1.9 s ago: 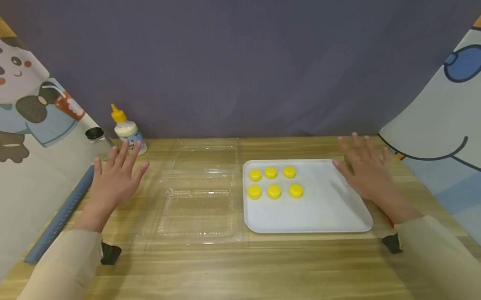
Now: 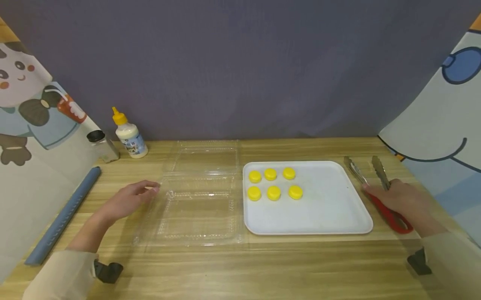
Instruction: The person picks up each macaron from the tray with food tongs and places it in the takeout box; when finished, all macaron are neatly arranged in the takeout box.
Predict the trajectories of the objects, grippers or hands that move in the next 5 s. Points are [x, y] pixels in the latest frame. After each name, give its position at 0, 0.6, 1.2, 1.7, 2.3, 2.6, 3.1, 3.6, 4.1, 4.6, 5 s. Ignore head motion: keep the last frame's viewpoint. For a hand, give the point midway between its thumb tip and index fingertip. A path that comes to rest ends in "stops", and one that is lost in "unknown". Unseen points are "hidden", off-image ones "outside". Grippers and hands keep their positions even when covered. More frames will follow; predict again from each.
red-handled metal tongs: [382, 194] [382, 195] [380, 189] [377, 176] [371, 170] [364, 174] [351, 185] [343, 193] [343, 192] stops
right hand: [387, 190] [387, 190] [385, 183] [378, 174] [369, 169] [361, 173] [345, 187] [335, 197] [333, 196] stops

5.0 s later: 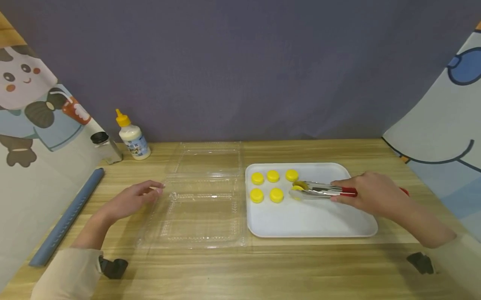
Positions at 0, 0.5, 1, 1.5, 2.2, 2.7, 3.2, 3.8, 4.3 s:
red-handled metal tongs: [345, 192] [346, 195] [345, 190] [329, 176] [277, 171] [238, 181] [219, 188] [214, 192] [215, 188]
yellow macaron: [298, 191] [296, 191] [294, 185] [276, 174] [229, 174] [193, 186] [181, 196] [178, 200] [178, 201]
right hand: [337, 196] [337, 198] [335, 192] [319, 179] [268, 176] [229, 186] [211, 194] [210, 201] [208, 196]

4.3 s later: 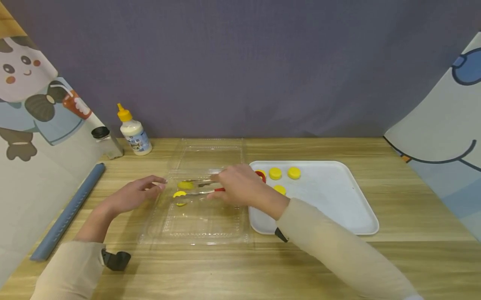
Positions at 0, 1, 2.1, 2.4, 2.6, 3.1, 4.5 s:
red-handled metal tongs: [218, 185] [267, 172] [326, 187] [327, 192] [327, 194] [326, 195] [292, 178]
yellow macaron: [280, 191] [280, 191] [280, 191] [280, 191] [279, 192] [279, 192] [241, 178]
right hand: [211, 193] [259, 175] [318, 188] [319, 194] [319, 196] [320, 197] [282, 181]

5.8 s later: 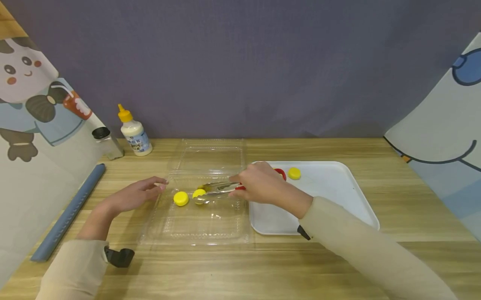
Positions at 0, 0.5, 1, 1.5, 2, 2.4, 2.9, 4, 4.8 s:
red-handled metal tongs: [238, 186] [236, 186] [238, 184] [254, 178] [273, 178] [288, 179] [304, 185] [305, 195] [306, 183]
yellow macaron: [259, 193] [259, 193] [259, 193] [259, 193] [259, 193] [259, 193] [259, 193] [259, 192] [255, 179]
right hand: [231, 192] [231, 194] [229, 189] [245, 182] [265, 180] [281, 180] [297, 187] [298, 197] [298, 185]

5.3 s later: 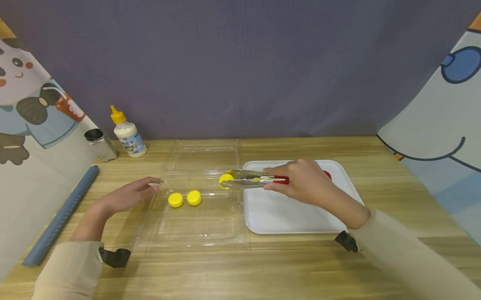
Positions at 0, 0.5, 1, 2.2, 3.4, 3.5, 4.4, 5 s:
red-handled metal tongs: [275, 179] [256, 184] [249, 185] [255, 182] [296, 172] [302, 171] [332, 174] [331, 176]
yellow macaron: [226, 181] [213, 190] [209, 194] [209, 197] stops
right hand: [266, 182] [249, 188] [241, 190] [245, 189] [288, 174] [294, 173] [324, 175] [322, 178]

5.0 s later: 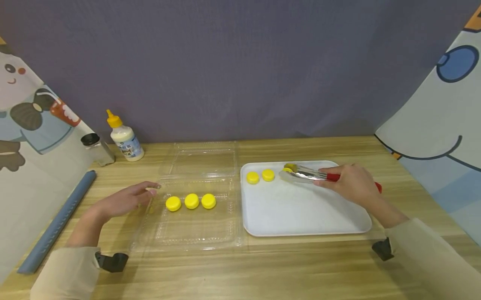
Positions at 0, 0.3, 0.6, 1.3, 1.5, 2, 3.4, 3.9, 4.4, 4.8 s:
red-handled metal tongs: [329, 177] [329, 177] [329, 176] [320, 175] [312, 176] [282, 183] [207, 211] [205, 211] [217, 199] [242, 187]
yellow macaron: [288, 172] [288, 172] [287, 170] [275, 169] [266, 171] [233, 182] [167, 221] stops
right hand: [321, 178] [321, 179] [321, 178] [311, 177] [303, 178] [272, 185] [197, 218] [194, 218] [208, 203] [232, 189]

